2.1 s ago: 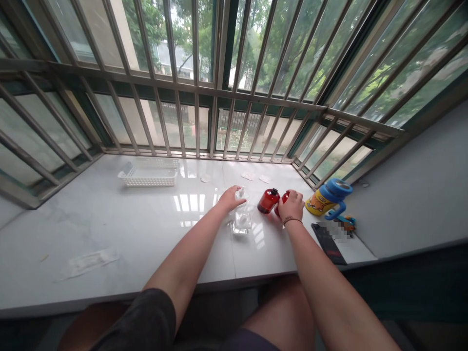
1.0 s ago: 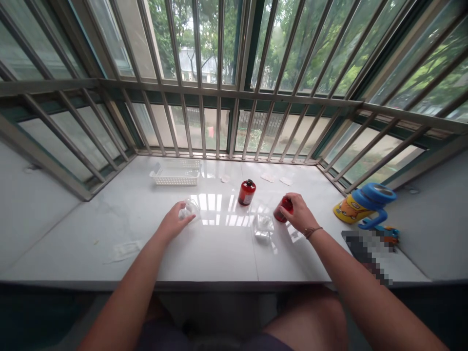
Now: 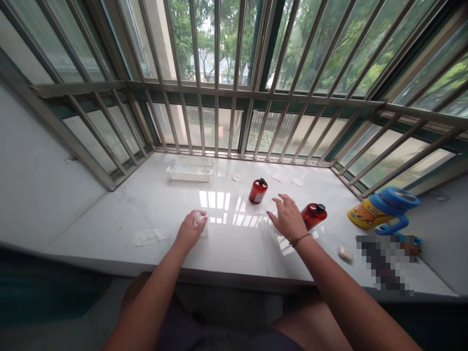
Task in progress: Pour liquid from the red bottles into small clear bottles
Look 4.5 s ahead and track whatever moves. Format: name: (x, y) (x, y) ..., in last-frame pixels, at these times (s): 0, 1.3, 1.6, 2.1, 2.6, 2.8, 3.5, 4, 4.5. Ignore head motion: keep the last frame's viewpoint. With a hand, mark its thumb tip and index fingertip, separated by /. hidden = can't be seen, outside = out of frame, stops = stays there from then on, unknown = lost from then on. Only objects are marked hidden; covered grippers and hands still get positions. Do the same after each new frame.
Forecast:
clear square bottle: (200, 224) (211, 216) (211, 217) (212, 217) (212, 218) (212, 219) (214, 218) (217, 220) (218, 220)
red bottle: (257, 191) (253, 236) stops
white pump cap: (198, 217) (209, 211) (209, 211) (210, 211) (211, 210) (211, 211) (212, 210) (216, 212) (216, 212)
black bottle cap: (262, 181) (257, 231) stops
left hand: (206, 218)/(205, 216) (219, 213)/(214, 209) (218, 213)/(215, 212) (218, 212)/(215, 210) (216, 211)/(217, 211) (217, 211)/(216, 211) (217, 212)/(217, 208) (222, 214)/(220, 211) (224, 216)/(216, 209)
right hand: (269, 212)/(271, 200) (244, 236)/(251, 226) (243, 237)/(258, 226) (244, 236)/(256, 224) (244, 236)/(256, 224) (244, 236)/(255, 224) (244, 237)/(257, 224) stops

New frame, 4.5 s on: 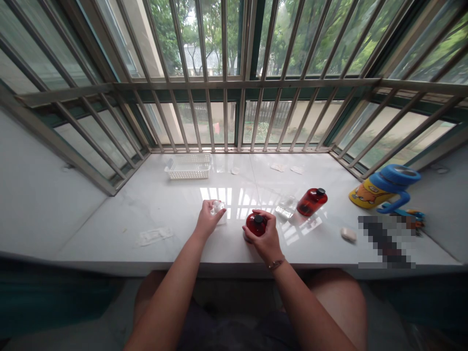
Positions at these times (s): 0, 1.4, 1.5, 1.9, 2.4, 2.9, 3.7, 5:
white pump cap: (216, 206) (208, 196) (201, 197) (184, 216) (168, 234) stops
left hand: (224, 209)/(216, 203) (214, 197)/(211, 195) (208, 200)/(204, 196) (169, 229)/(169, 225) (176, 233)/(168, 217) (240, 229)/(240, 216) (260, 229)/(254, 208) (263, 228)/(260, 211)

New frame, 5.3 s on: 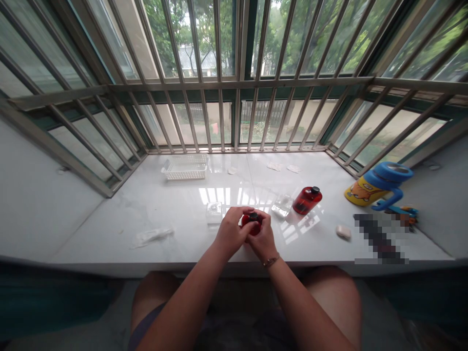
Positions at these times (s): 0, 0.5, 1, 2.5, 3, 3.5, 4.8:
clear square bottle: (214, 214) (214, 214) (214, 214) (220, 238) (231, 246) (233, 248) (232, 250)
red bottle: (251, 224) (251, 224) (251, 224) (256, 233) (259, 232) (262, 228) (262, 225)
black bottle cap: (253, 216) (208, 218) (188, 228) stops
left hand: (253, 223)/(253, 212) (209, 219)/(207, 217) (191, 226)/(188, 223) (231, 251)/(218, 224) (242, 261)/(231, 225) (245, 264)/(235, 228) (245, 264)/(235, 230)
right hand: (242, 229)/(254, 214) (241, 227)/(254, 217) (241, 227)/(254, 216) (247, 242)/(259, 220) (259, 235)/(255, 218) (260, 233)/(248, 220) (258, 230)/(248, 220)

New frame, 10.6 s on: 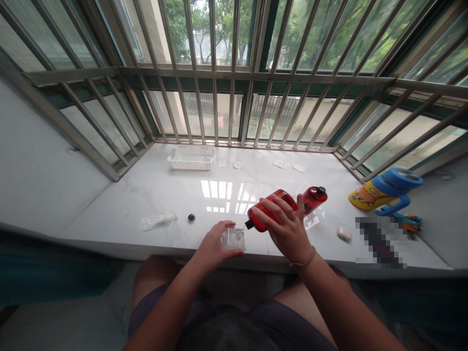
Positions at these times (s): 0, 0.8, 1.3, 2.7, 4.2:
red bottle: (271, 212) (270, 211) (270, 210) (262, 211) (255, 216)
right hand: (267, 217)/(254, 210) (269, 216)/(252, 211) (269, 216)/(251, 212) (256, 218)/(243, 217) (252, 226)/(237, 222)

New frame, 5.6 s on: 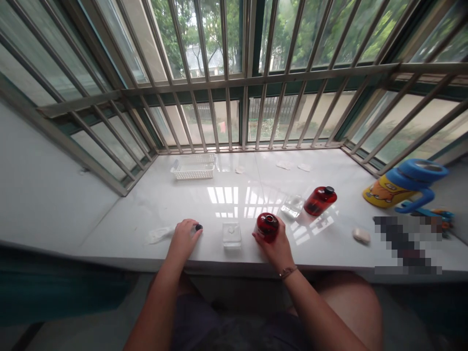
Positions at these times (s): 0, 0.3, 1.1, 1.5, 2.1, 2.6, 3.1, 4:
black bottle cap: (198, 227) (211, 227) (232, 228) (232, 227) (231, 231) stops
left hand: (199, 230)/(199, 226) (213, 233)/(216, 225) (232, 233)/(237, 226) (232, 234)/(230, 222) (243, 248)/(232, 216) (243, 238)/(233, 214) stops
right hand: (255, 234)/(272, 216) (256, 234)/(272, 216) (255, 234)/(272, 216) (256, 234)/(272, 216) (269, 239)/(294, 223) (237, 233)/(240, 218) (237, 240)/(244, 225) (231, 250)/(240, 231)

